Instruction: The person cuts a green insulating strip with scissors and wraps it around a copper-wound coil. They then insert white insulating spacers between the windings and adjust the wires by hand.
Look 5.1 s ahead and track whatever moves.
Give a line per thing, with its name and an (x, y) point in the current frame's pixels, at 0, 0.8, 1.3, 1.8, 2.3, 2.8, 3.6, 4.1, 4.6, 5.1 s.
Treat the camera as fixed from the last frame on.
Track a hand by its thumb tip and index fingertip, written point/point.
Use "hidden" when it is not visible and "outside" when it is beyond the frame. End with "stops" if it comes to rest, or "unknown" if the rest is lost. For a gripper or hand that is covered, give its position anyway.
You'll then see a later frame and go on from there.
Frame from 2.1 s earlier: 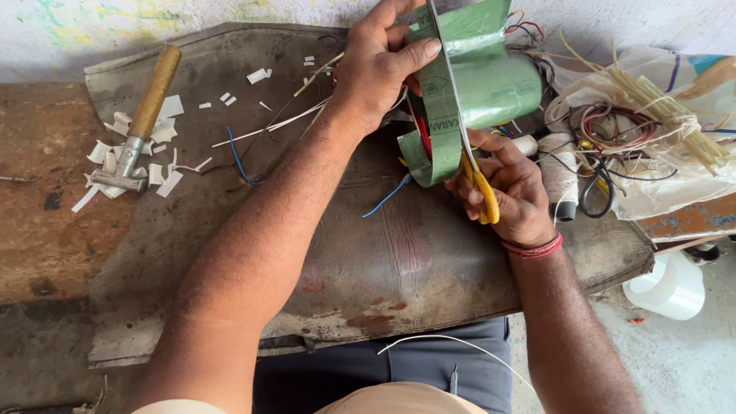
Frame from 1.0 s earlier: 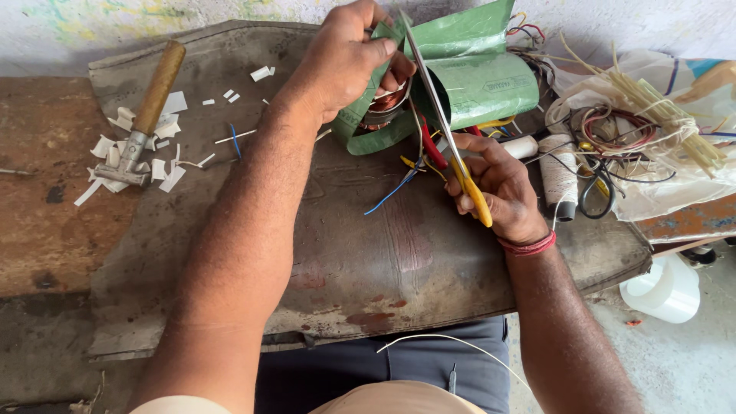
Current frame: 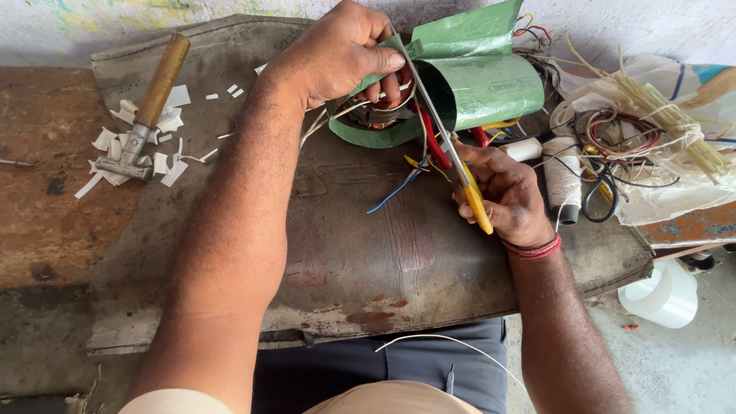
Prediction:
large yellow-handled scissors: (449, 145) (476, 130) (402, 195) (402, 195) (402, 195) (402, 195) (402, 195) (402, 195) (472, 148) (530, 96)
green insulating strip: (359, 109) (334, 91) (252, 50) outside (284, 1) (282, 7) (288, 16) stops
curled green insulation sheet: (476, 71) (476, 71) (476, 71) (476, 71) (544, 49) (579, 104) stops
red-handled pliers: (437, 140) (437, 140) (437, 140) (437, 140) (437, 140) (428, 128) (497, 104) (511, 125) stops
small yellow-handled scissors: hidden hidden (481, 121) (481, 121) (481, 121) (482, 145) (483, 167) hidden hidden hidden
left hand: (399, 53)/(396, 63) (333, 1)/(333, 5) unknown
right hand: (465, 212)/(458, 151) (471, 188)/(481, 135) (442, 232)/(441, 222) (457, 139)/(465, 66) (603, 90)/(583, 71) (437, 123)/(437, 92) (502, 130)/(510, 98) (421, 196)/(425, 171) (473, 174)/(481, 144) (412, 143)/(414, 76)

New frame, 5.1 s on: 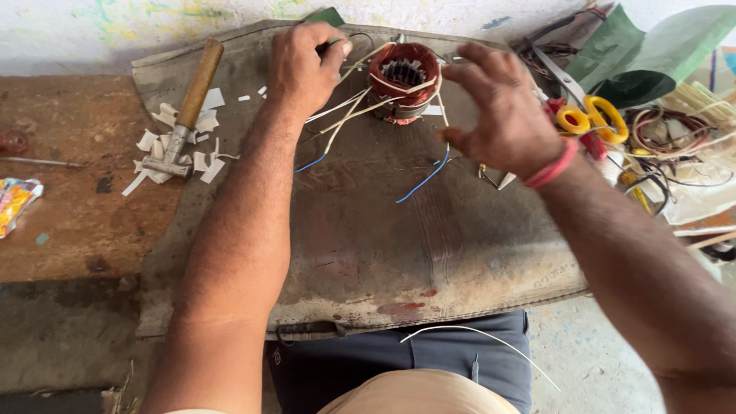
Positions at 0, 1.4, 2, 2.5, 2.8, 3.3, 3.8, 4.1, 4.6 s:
large yellow-handled scissors: (572, 90) (572, 90) (572, 90) (572, 90) (572, 90) (563, 89) (555, 89) (596, 70) (616, 70)
green insulating strip: (323, 21) (397, 28) (411, 66) (424, 87) (421, 102) (417, 56) (383, 55) (368, 52) (371, 47)
copper-wound stator coil: (404, 82) (404, 82) (404, 82) (397, 98) (409, 105) stops
left hand: (348, 41)/(345, 40) (384, 30)/(380, 25) (401, 85)/(394, 55) (393, 113)/(391, 89) (411, 101)/(412, 84) (386, 83)/(379, 78) (373, 81)/(375, 78) (369, 67)/(366, 78) (370, 69)/(362, 81)
right hand: (445, 137)/(448, 70) (393, 82)/(428, 16) (427, 80)/(427, 67) (431, 100)/(437, 77) (422, 103)/(427, 91) (549, 44)/(559, 34) (555, 118)/(571, 103) (609, 86)/(620, 68) (645, 128)/(657, 86)

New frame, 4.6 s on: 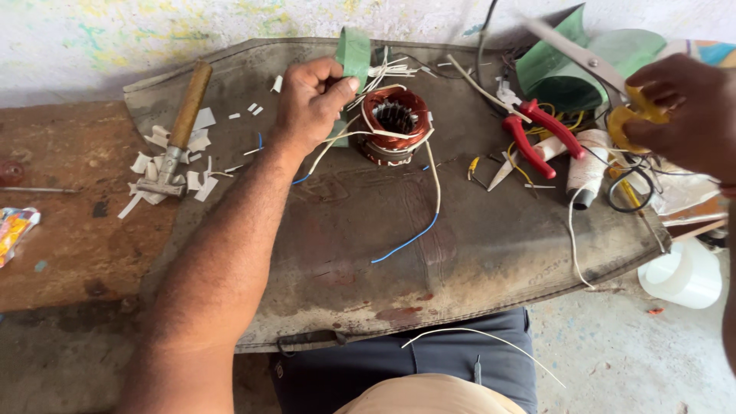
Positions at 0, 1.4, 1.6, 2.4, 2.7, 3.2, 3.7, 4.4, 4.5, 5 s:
large yellow-handled scissors: (600, 69) (440, 38) (397, 21) (479, 35) (434, 52) (423, 73) (424, 78) (427, 72) stops
green insulating strip: (353, 60) hidden (279, 25) (354, 24) (347, 23) (357, 2) (369, 4) (390, 3) outside outside
left hand: (353, 82)/(346, 94) outside outside outside outside/(348, 4) (354, 7)/(352, 9) outside/(369, 6) outside stops
right hand: (631, 125)/(641, 84) (629, 106)/(621, 99) (657, 88)/(661, 70) (462, 72)/(496, 12) (439, 110)/(433, 46) (453, 124)/(419, 87) (455, 124)/(420, 89) (441, 129)/(426, 84) stops

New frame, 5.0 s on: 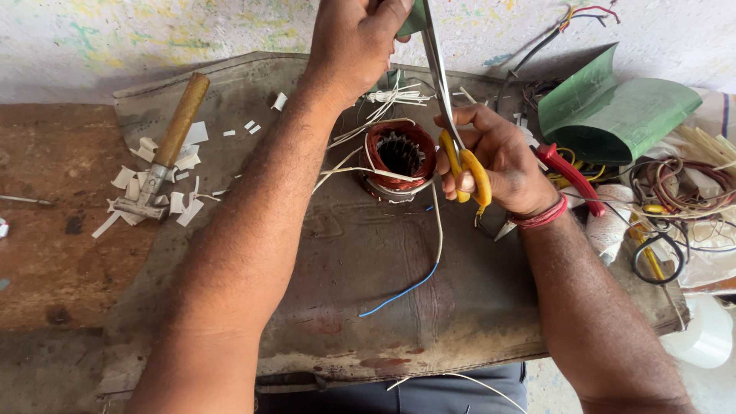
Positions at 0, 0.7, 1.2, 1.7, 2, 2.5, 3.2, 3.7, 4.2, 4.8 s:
large yellow-handled scissors: (446, 115) (448, 117) (450, 132) (459, 137) (450, 136) (449, 139) (456, 149) (453, 147) (463, 150) (464, 147)
green insulating strip: (413, 18) (408, 21) (403, 32) (428, 62) (417, 65) (414, 70) (429, 88) (423, 89) (440, 101) (439, 105)
left hand: outside/(398, 26) outside/(396, 24) (410, 35)/(401, 52) (438, 71)/(436, 74) (412, 39)/(412, 43) (410, 40)/(412, 49) (418, 43)/(417, 44) (405, 36)/(405, 46) (435, 61)/(437, 68) (434, 63)/(429, 69)
right hand: (457, 182)/(441, 120) (461, 185)/(440, 123) (454, 212)/(445, 155) (460, 218)/(454, 157) (457, 227)/(449, 164) (458, 228)/(448, 169) (459, 227)/(454, 163) (457, 230)/(447, 166) (461, 221)/(456, 162) (460, 220)/(455, 165)

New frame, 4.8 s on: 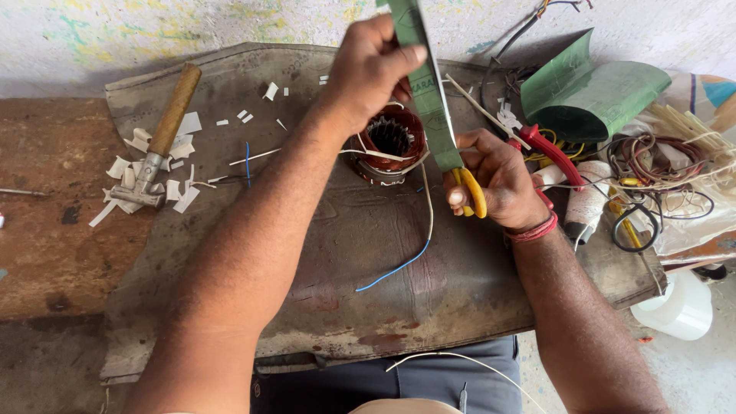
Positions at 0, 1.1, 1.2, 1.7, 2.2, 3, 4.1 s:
large yellow-handled scissors: (451, 129) (445, 129) (445, 129) (436, 125) (448, 128) (452, 128) (488, 152)
green insulating strip: (425, 90) (421, 98) (421, 98) (410, 98) (425, 105) (435, 118) hidden
left hand: (419, 49)/(414, 55) (407, 43)/(411, 49) (407, 44)/(408, 53) (392, 20)/(396, 34) (415, 39)/(418, 48) (422, 48)/(428, 58) unknown
right hand: (450, 199)/(443, 148) (445, 203)/(440, 150) (444, 202)/(439, 151) (447, 204)/(437, 155) (446, 198)/(442, 151) (456, 200)/(446, 143) (458, 165)/(490, 150)

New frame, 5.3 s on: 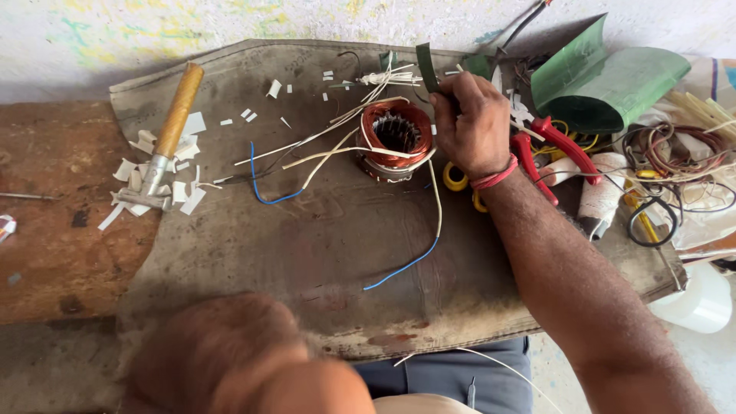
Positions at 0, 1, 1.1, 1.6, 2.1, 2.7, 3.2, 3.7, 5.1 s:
green insulating strip: (435, 71) (420, 88) (418, 96) (434, 95) (427, 107) (444, 103) (449, 91) (450, 90) (429, 72)
left hand: (377, 161)/(374, 151) (366, 163)/(394, 121) (362, 161)/(392, 124) (369, 134)/(395, 123) (371, 144)/(389, 131) (364, 131)/(390, 117) (362, 137)/(384, 124) (361, 124)/(405, 108) (362, 138)/(396, 121)
right hand: (436, 94)/(446, 92) (436, 108)/(435, 89) (431, 112)/(434, 101) (441, 124)/(444, 116) (437, 127)/(437, 117) (410, 176)/(396, 158) (408, 175)/(395, 153) (407, 168)/(395, 154) (420, 174)/(401, 152)

